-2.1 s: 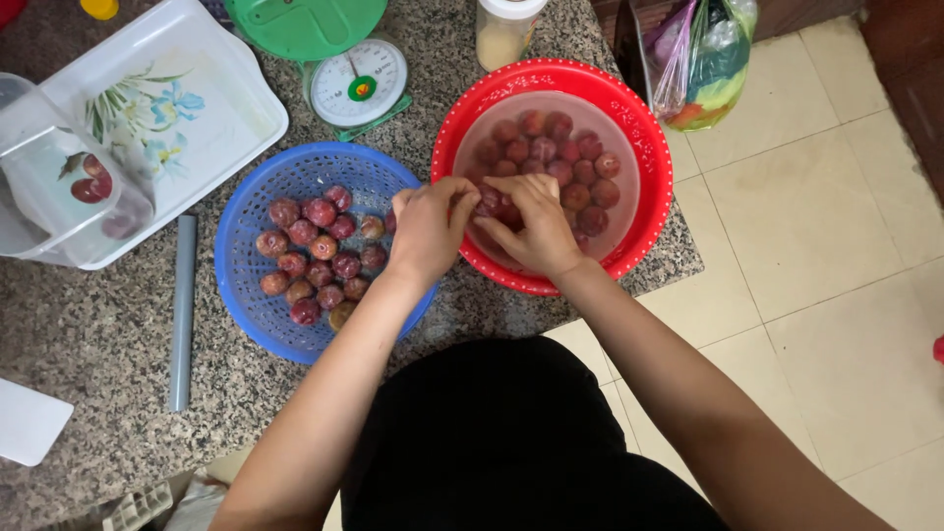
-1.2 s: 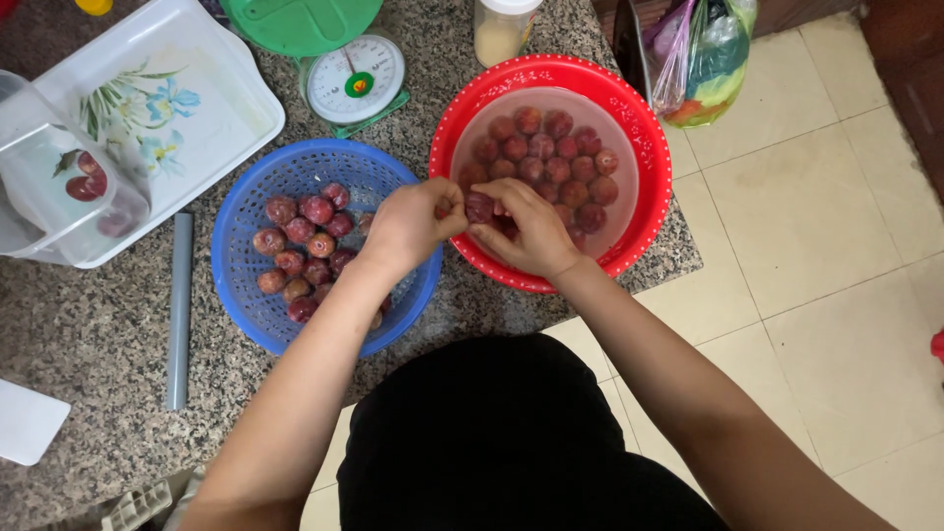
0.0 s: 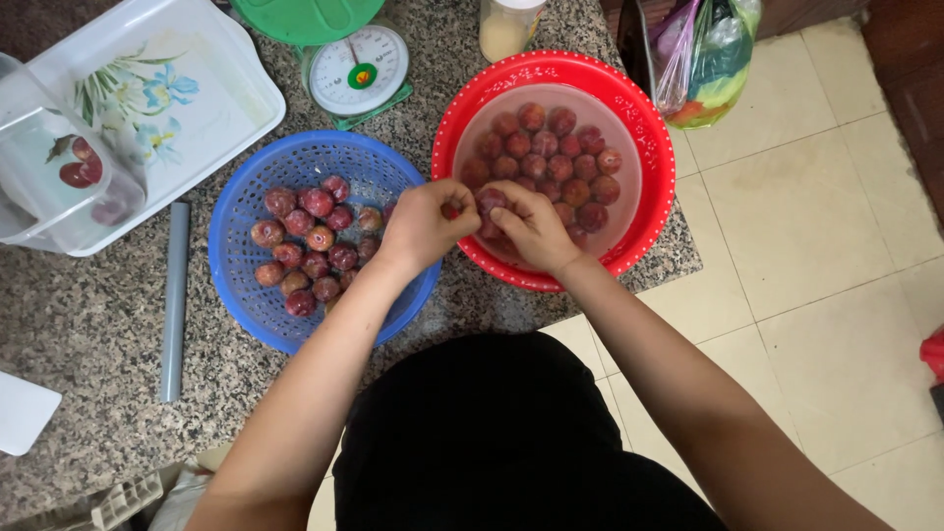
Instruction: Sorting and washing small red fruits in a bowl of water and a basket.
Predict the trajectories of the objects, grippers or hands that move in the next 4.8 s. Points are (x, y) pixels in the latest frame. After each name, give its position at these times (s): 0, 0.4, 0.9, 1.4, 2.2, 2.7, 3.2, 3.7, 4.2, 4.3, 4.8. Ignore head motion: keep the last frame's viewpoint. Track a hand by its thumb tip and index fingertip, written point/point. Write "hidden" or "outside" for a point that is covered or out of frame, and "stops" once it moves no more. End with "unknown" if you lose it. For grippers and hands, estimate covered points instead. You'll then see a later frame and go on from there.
dark red plum: (491, 205) (489, 211) (485, 201) (469, 191) (469, 191) (469, 191) (469, 191) hidden hidden hidden hidden
purple-red plum: (392, 215) (392, 215) (392, 215) (392, 215) (392, 215) (393, 214) (432, 198) (515, 186) (513, 193) (512, 194) (521, 187)
greenish-brown plum: (369, 218) (369, 218) (369, 218) (369, 218) (369, 218) (399, 214) (430, 209) (462, 205) (430, 225) (424, 229) (397, 247)
left hand: (475, 214)/(466, 208) (472, 226)/(467, 217) (469, 198)/(469, 199) (407, 243)/(396, 247) (382, 250)/(388, 240) (397, 232)/(392, 195) (444, 223)/(438, 175) (474, 213)/(473, 176) (407, 229)/(422, 224) (407, 232)/(422, 231) (418, 243)/(411, 228)
right hand: (493, 212)/(479, 203) (497, 200)/(492, 231) (488, 219)/(490, 166) (498, 204)/(493, 186) (501, 202)/(493, 196) (505, 200)/(497, 194) (502, 192)/(488, 181) (502, 196)/(523, 168) (495, 188)/(511, 192) (494, 190)/(513, 194) (511, 193)/(526, 178)

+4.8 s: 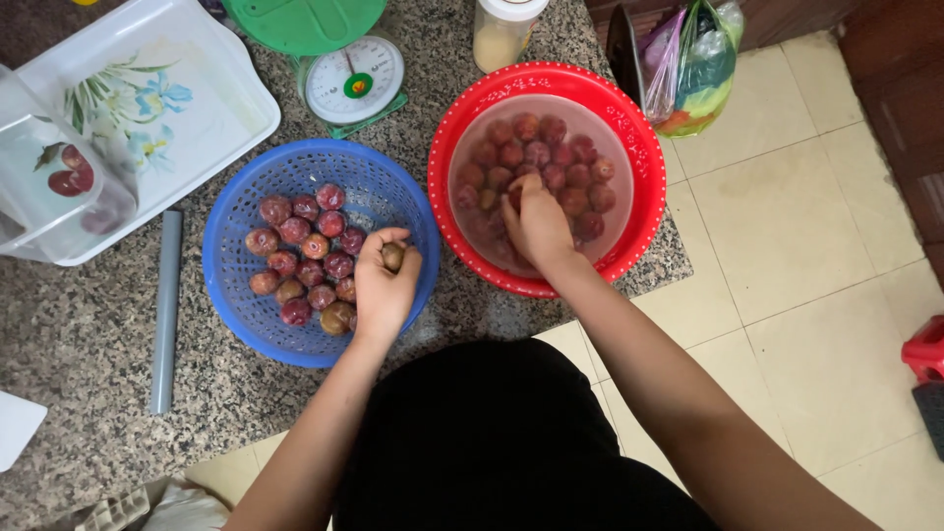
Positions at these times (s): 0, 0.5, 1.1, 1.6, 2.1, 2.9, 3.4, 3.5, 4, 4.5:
greenish-brown plum: (392, 255) (431, 237) (484, 211) hidden hidden hidden hidden hidden hidden hidden
brownish plum: (370, 262) (370, 262) (370, 262) (375, 264) (379, 266) (382, 265) (381, 266) (382, 265) (420, 239) (469, 205)
left hand: (414, 251)/(407, 236) (416, 229)/(427, 231) (467, 185)/(451, 165) (392, 235)/(388, 223) (393, 268)/(385, 246) (393, 275)/(380, 248) (392, 273)/(381, 245) (389, 272)/(381, 244) (392, 265)/(385, 239) (455, 192)/(459, 190)
right hand: (505, 201)/(520, 186) (507, 199)/(510, 186) (480, 227)/(477, 186) (483, 214)/(488, 203) (489, 207)/(497, 200) (497, 203)/(501, 196) (493, 194)/(504, 200) (493, 201)/(496, 194) (490, 200)/(485, 193) (470, 236)/(473, 179)

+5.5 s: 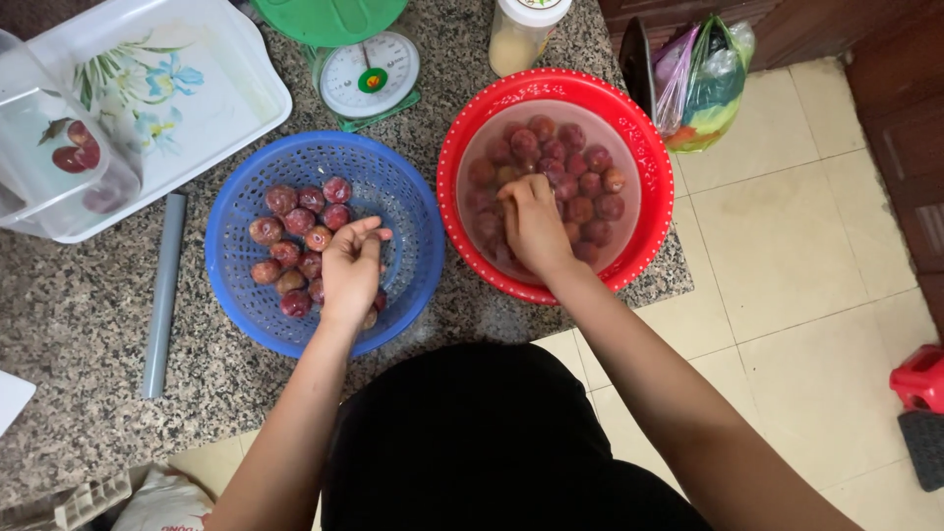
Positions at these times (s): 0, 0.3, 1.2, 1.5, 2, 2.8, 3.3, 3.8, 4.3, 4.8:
red plum: hidden hidden hidden hidden hidden (462, 189) (489, 194) (487, 196) (504, 190) (531, 196)
dark purple plum: hidden hidden hidden hidden hidden (438, 228) (457, 233) (446, 215) (406, 231) (377, 242)
left hand: (373, 235)/(379, 222) (372, 243)/(379, 229) (356, 243)/(346, 214) (362, 252)/(341, 223) (363, 242)/(375, 215) (438, 190)/(462, 199) (457, 195)/(468, 208) (473, 204)/(469, 193) (424, 195)/(429, 195) (361, 223)/(379, 226)
right hand: (506, 203)/(504, 192) (505, 202)/(509, 191) (514, 196)/(507, 196) (513, 199)/(507, 202) (511, 202)/(504, 203) (512, 196)/(518, 158) (497, 215)/(498, 177) (495, 215)/(496, 177) (499, 206)/(516, 178) (521, 207)/(530, 186)

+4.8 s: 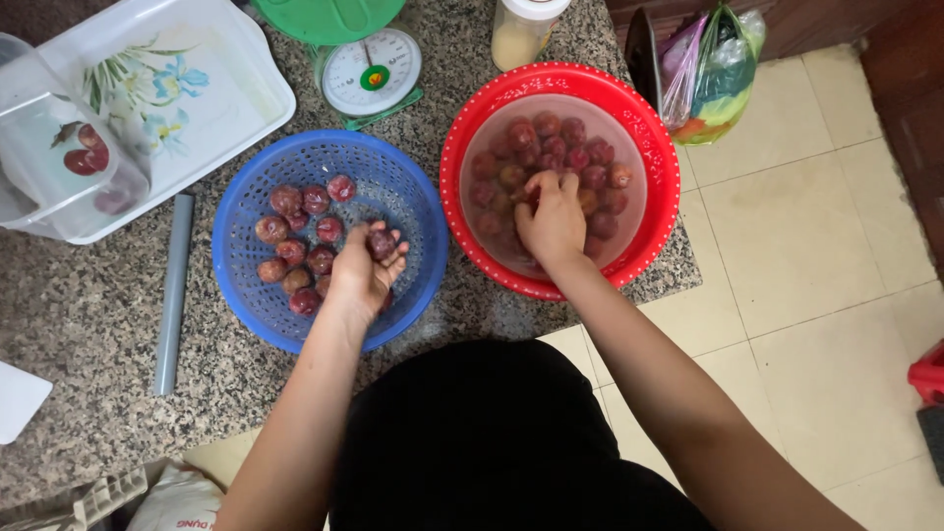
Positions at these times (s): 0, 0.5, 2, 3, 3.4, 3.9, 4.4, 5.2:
dark purple plum: (381, 243) (380, 237) (394, 232) (485, 216) hidden hidden hidden hidden
glossy red plum: (375, 237) (375, 237) (375, 237) (375, 237) (375, 237) (375, 237) (375, 237) (402, 269)
left hand: (364, 224)/(382, 227) (405, 238)/(394, 226) (372, 216)/(403, 211) (469, 202)/(470, 216) (363, 215)/(384, 208) (349, 239)/(350, 203) (379, 236)/(373, 216) (405, 285)/(411, 254)
right hand: (525, 207)/(533, 186) (515, 187)/(524, 201) (525, 182)/(526, 170) (480, 232)/(483, 190) (489, 215)/(491, 195) (487, 215)/(492, 188) (497, 209)/(495, 192) (497, 210)/(500, 200)

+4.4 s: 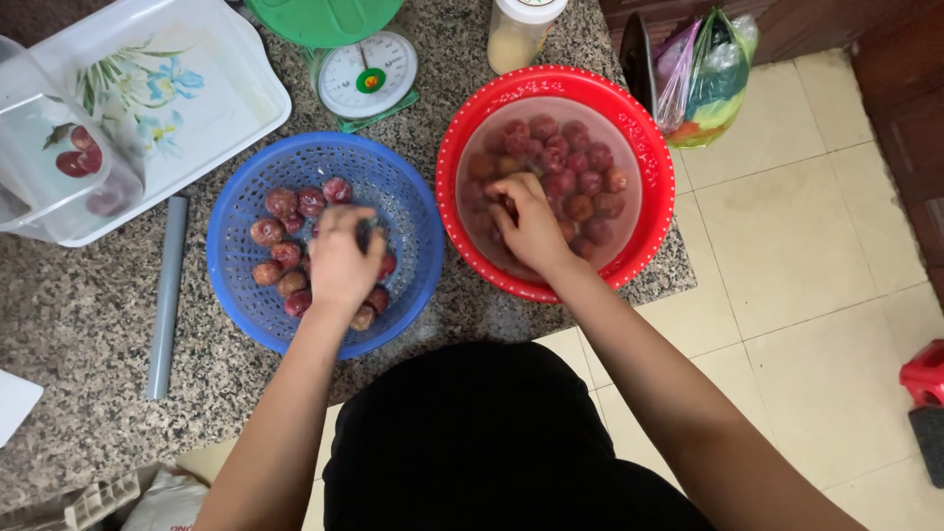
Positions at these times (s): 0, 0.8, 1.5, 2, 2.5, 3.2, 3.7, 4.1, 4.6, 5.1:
glossy red plum: (383, 265) (401, 270) (408, 266) (412, 239) (486, 202) (482, 200) (499, 193) (507, 192) (502, 202) (521, 188)
left hand: (376, 236)/(371, 216) (402, 285)/(408, 254) (403, 248)/(406, 245) (384, 205)/(413, 226) (452, 172)/(477, 173) (452, 186)/(472, 177) (466, 189)/(466, 181) (483, 200)/(476, 196) (470, 200)/(461, 192) (439, 195)/(427, 192)
right hand: (494, 209)/(493, 191) (494, 210)/(497, 199) (501, 204)/(504, 187) (487, 211)/(489, 205) (498, 210)/(496, 165) (485, 218)/(491, 189) (484, 219)/(494, 173) (480, 219)/(491, 177) (481, 227)/(494, 187) (493, 205)/(513, 170)

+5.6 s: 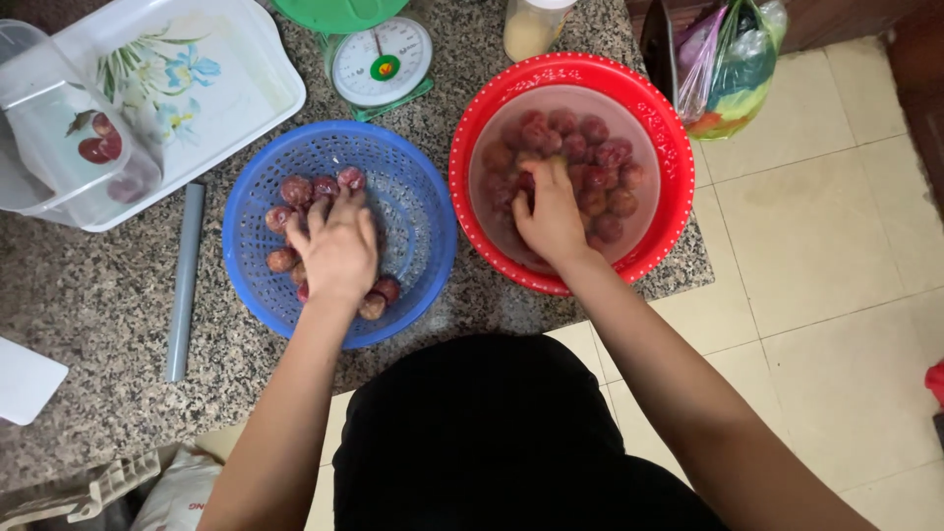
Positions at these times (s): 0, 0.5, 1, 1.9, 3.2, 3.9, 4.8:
orange-red plum: (371, 240) (371, 240) (371, 240) (478, 203) (493, 203) (490, 203) (490, 195)
left hand: (366, 216)/(361, 195) (359, 237)/(351, 227) (379, 251)/(361, 232) (472, 211)/(477, 184) (476, 213)/(472, 214) (474, 208)/(468, 202) (472, 208)/(469, 198)
right hand: (521, 195)/(525, 165) (523, 182)/(528, 179) (517, 191)/(523, 178) (498, 217)/(500, 188) (487, 220)/(496, 190) (495, 214)/(491, 178) (485, 228)/(499, 168)

